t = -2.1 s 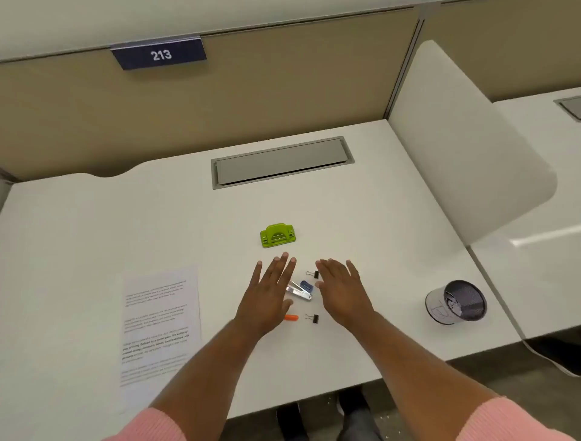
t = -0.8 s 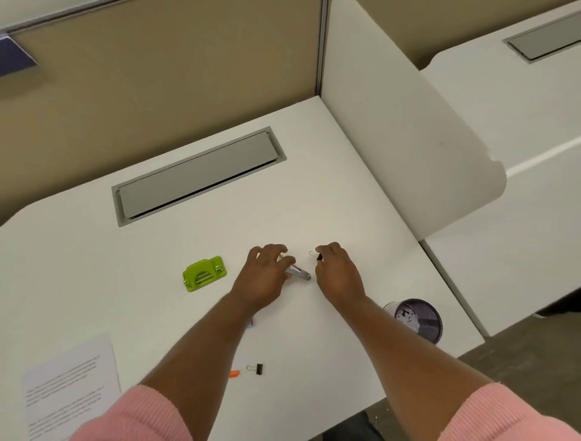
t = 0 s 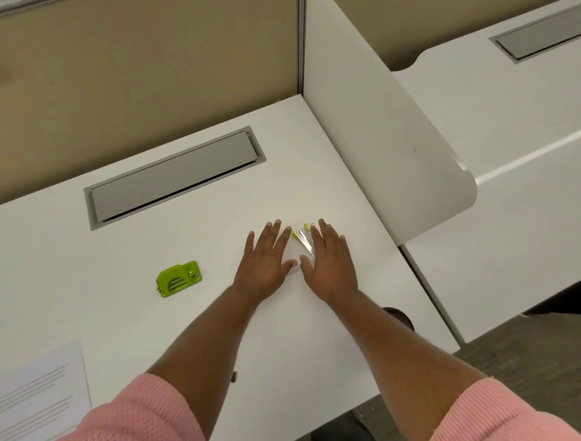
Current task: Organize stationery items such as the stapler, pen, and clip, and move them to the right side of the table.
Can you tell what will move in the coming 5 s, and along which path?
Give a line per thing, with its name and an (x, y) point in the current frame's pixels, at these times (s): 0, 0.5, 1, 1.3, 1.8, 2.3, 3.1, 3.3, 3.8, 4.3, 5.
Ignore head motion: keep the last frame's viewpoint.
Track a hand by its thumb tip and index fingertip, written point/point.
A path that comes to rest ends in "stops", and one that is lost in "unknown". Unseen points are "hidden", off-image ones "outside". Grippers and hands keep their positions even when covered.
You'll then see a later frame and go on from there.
black binder clip: (307, 242) (314, 231) stops
black binder clip: (233, 376) (233, 376) (233, 376) (226, 378) (232, 361) (274, 301) (324, 242) stops
orange-capped pen: (200, 380) (200, 380) (200, 380) (190, 383) (198, 364) (245, 301) (290, 243) (291, 242) (291, 254) stops
left hand: (292, 260)/(283, 229) (228, 333)/(213, 294) (180, 409)/(172, 373) (163, 409)/(166, 404) (173, 389)/(172, 394) (228, 324)/(224, 326) (285, 255)/(282, 261) (298, 252)/(287, 255) (295, 272)/(264, 245) (227, 349)/(198, 317) (207, 364)/(184, 329)
right hand: (303, 260)/(313, 229) (252, 326)/(264, 287) (219, 391)/(223, 351) (230, 396)/(222, 368) (237, 375)/(233, 348) (279, 316)/(277, 290) (329, 250)/(327, 233) (327, 250)/(328, 233) (301, 272)/(316, 237) (240, 341)/(252, 303) (226, 351)/(217, 338)

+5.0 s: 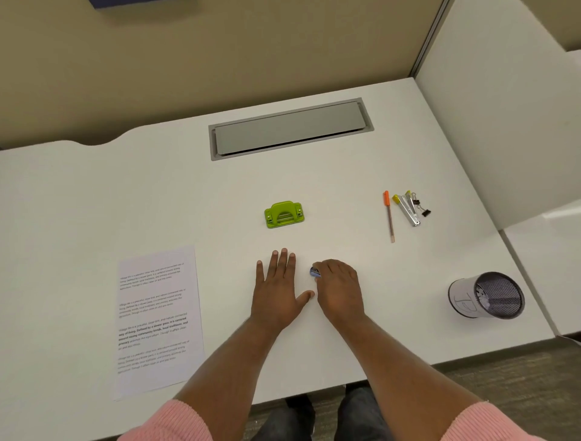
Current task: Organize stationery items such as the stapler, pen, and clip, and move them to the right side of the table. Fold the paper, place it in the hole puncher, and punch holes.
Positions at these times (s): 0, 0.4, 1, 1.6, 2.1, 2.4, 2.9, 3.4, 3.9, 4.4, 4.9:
blue pencil sharpener: (315, 272) (349, 256) (406, 234) stops
printed paper sheets: (157, 318) (157, 318) (157, 318) (157, 318) (157, 318) (157, 318) (157, 318) (157, 318) (169, 316) (172, 314) (178, 313)
left hand: (309, 288)/(289, 255) (345, 268)/(334, 237) (372, 259)/(358, 229) (368, 260)/(350, 228) (313, 292)/(290, 256) (261, 320)/(234, 287) (175, 354)/(135, 334) (141, 355)/(98, 356) (122, 356)/(110, 365) (124, 343)/(118, 359) (153, 336)/(131, 350)
right hand: (323, 284)/(317, 270) (357, 268)/(355, 247) (405, 243)/(409, 239) (391, 254)/(404, 235) (333, 289)/(354, 255) (283, 313)/(299, 272) (204, 349)/(217, 302) (170, 359)/(177, 313) (177, 368)/(181, 325) (182, 366)/(185, 322) (189, 364)/(192, 319)

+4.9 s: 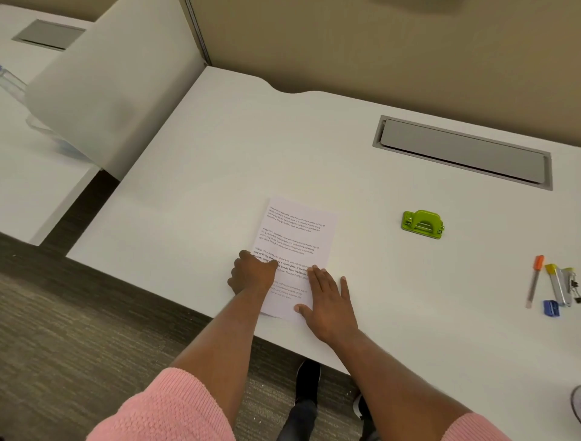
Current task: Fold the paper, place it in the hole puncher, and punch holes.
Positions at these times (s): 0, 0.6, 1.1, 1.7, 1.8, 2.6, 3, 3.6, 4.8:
printed paper sheets: (290, 256) (302, 258) (304, 256) (326, 285) (332, 290) (364, 293) (372, 293) (393, 293) (416, 266)
left hand: (277, 262)/(253, 263) (286, 262)/(278, 261) (277, 252)/(275, 259) (301, 263)/(305, 269) (309, 264)/(312, 272) (344, 259)/(370, 251) (354, 254)/(383, 248) (346, 243)/(359, 240) (369, 220)/(369, 214)
right hand: (298, 301)/(313, 267) (304, 303)/(318, 268) (311, 302)/(326, 267) (372, 274)/(386, 253) (382, 271)/(397, 251) (431, 266)/(431, 250) (430, 266)/(435, 243) (463, 276)/(454, 262) (475, 250)/(484, 246)

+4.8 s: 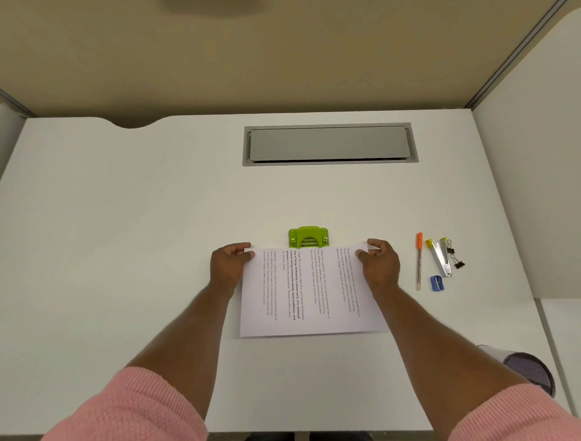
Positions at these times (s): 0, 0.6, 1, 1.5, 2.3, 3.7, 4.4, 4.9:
printed paper sheets: (310, 287) (312, 283) (312, 279) (310, 277) (306, 276) (306, 276) (313, 277) (314, 280)
left hand: (252, 256)/(251, 248) (253, 251)/(253, 244) (253, 248)/(253, 241) (255, 242)/(254, 236) (285, 257)/(271, 232) (291, 259)/(274, 232) (294, 248)/(283, 241) (298, 248)/(284, 242)
right hand: (359, 251)/(368, 243) (359, 244)/(370, 236) (359, 241)/(371, 233) (361, 240)/(372, 233) (307, 210)/(312, 201) (341, 213)/(340, 201) (331, 249)/(334, 239) (337, 246)/(333, 246)

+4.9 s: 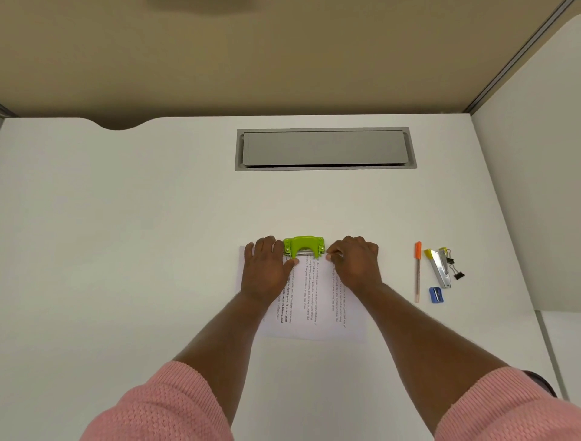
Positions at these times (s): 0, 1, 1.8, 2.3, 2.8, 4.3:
printed paper sheets: (309, 293) (315, 327) (330, 310) (320, 325) (316, 332) (190, 306)
left hand: (293, 258)/(278, 252) (307, 278)/(313, 281) (270, 299)/(280, 298) (259, 326)/(269, 320) (253, 340)/(264, 335) (153, 310)/(141, 278)
right hand: (333, 256)/(329, 256) (330, 279)/(330, 278) (368, 315)/(372, 308) (373, 332)/(373, 318) (360, 349)/(361, 341) (225, 310)/(230, 294)

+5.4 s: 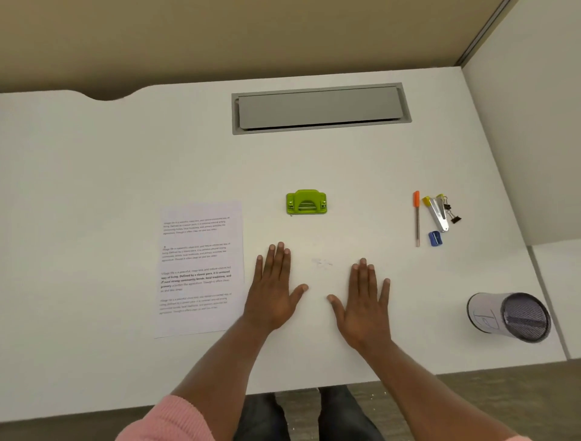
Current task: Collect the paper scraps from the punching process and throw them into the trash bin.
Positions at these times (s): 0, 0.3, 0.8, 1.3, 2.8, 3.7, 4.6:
small paper scraps: (321, 263) hidden hidden hidden (322, 276) (376, 288) (470, 299)
left hand: (302, 283)/(285, 251) (312, 281)/(311, 253) (301, 268)/(290, 243) (300, 239)/(287, 218) (304, 279)/(304, 262) (341, 283)/(345, 280) (464, 300)/(471, 304)
right hand: (333, 296)/(358, 266) (317, 289)/(330, 253) (310, 276)/(313, 241) (310, 275)/(312, 240) (339, 285)/(332, 285) (380, 291)/(379, 285) (486, 303)/(488, 295)

